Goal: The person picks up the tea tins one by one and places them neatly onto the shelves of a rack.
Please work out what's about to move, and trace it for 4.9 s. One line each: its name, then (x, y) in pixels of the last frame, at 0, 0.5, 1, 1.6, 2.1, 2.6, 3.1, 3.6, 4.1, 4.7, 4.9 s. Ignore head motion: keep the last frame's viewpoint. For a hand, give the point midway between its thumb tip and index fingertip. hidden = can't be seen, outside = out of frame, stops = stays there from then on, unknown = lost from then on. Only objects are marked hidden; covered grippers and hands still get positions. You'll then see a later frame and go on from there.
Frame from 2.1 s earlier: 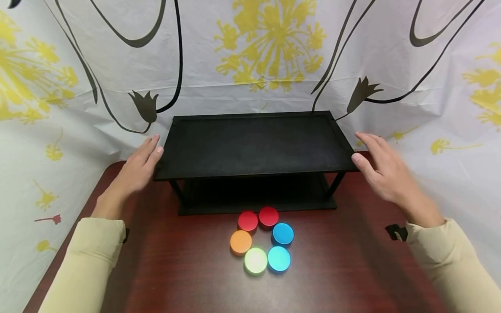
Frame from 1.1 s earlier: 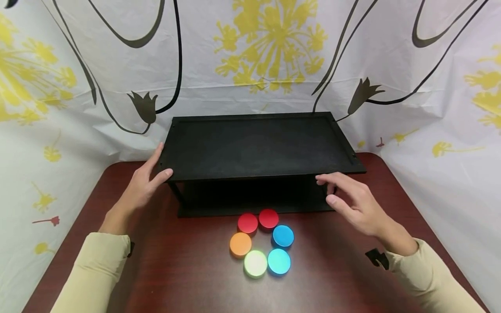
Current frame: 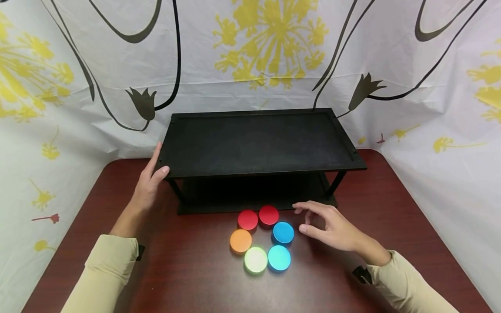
blue round tea tin: (283, 233) (283, 233) (283, 233) (283, 233) (284, 233) (286, 230) (298, 213) (313, 185) (325, 160) (334, 149) (335, 148)
right hand: (301, 218) (296, 225) (292, 232) (289, 234) (287, 234) (290, 231) (303, 214) (320, 188) (331, 160) (340, 147) (341, 147)

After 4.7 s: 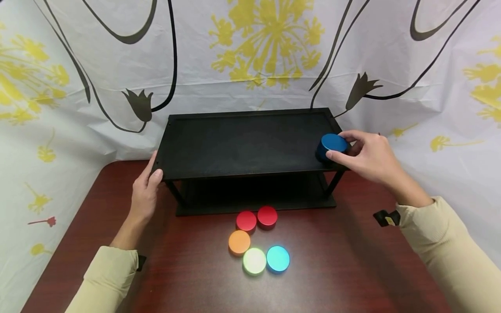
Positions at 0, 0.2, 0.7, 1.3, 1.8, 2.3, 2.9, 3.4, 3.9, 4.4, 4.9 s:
right hand: (338, 147) (339, 146) (339, 146) (342, 136) (328, 155) (305, 190) (289, 217) (282, 238) (282, 250) (281, 257) (280, 259)

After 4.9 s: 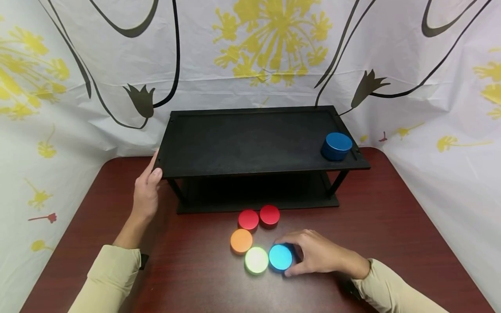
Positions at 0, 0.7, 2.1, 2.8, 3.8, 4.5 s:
blue round tea tin: (280, 257) (284, 239) (294, 175) (296, 152) (290, 149) (290, 149)
right hand: (282, 259) (287, 238) (299, 177) (300, 149) (296, 147) (299, 155)

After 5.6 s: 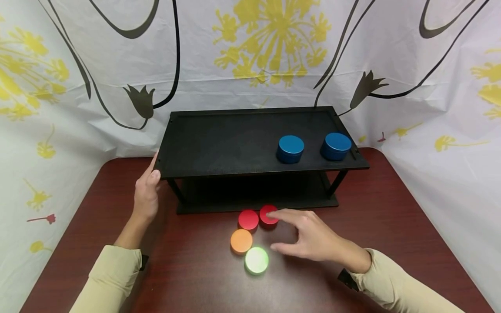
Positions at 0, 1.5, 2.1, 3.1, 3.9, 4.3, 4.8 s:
lime green round tea tin: (257, 260) (257, 260) (257, 259) (258, 228) (251, 175) (250, 161) (245, 155)
right hand: (273, 231) (259, 264) (260, 261) (262, 229) (255, 176) (254, 160) (249, 153)

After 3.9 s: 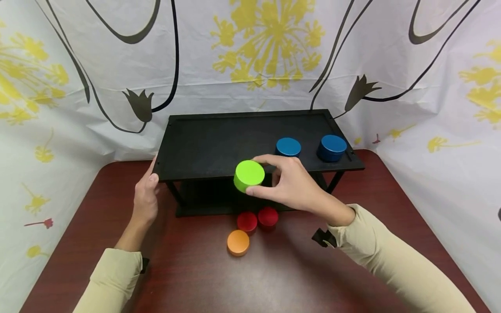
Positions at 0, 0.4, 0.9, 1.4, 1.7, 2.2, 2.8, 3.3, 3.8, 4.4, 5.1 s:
lime green round tea tin: (250, 176) (248, 162) (243, 157) (242, 153) stops
right hand: (253, 177) (252, 162) (247, 155) (246, 152) (245, 151) (243, 152) (248, 150) (254, 174) (256, 198) (266, 215) (270, 217)

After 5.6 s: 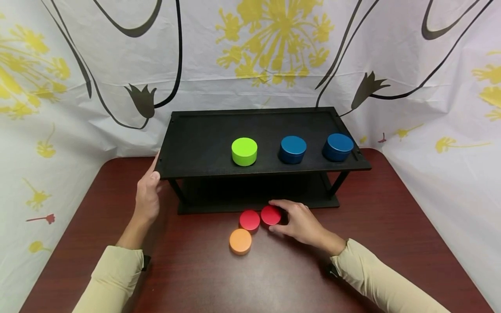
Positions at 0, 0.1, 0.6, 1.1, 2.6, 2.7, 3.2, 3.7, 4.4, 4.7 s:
red round tea tin: (271, 216) (271, 216) (271, 215) (267, 215) (223, 177) (222, 173) (213, 162) (208, 154) stops
right hand: (274, 216) (274, 216) (274, 216) (269, 215) (225, 176) (224, 173) (214, 159) (210, 151) stops

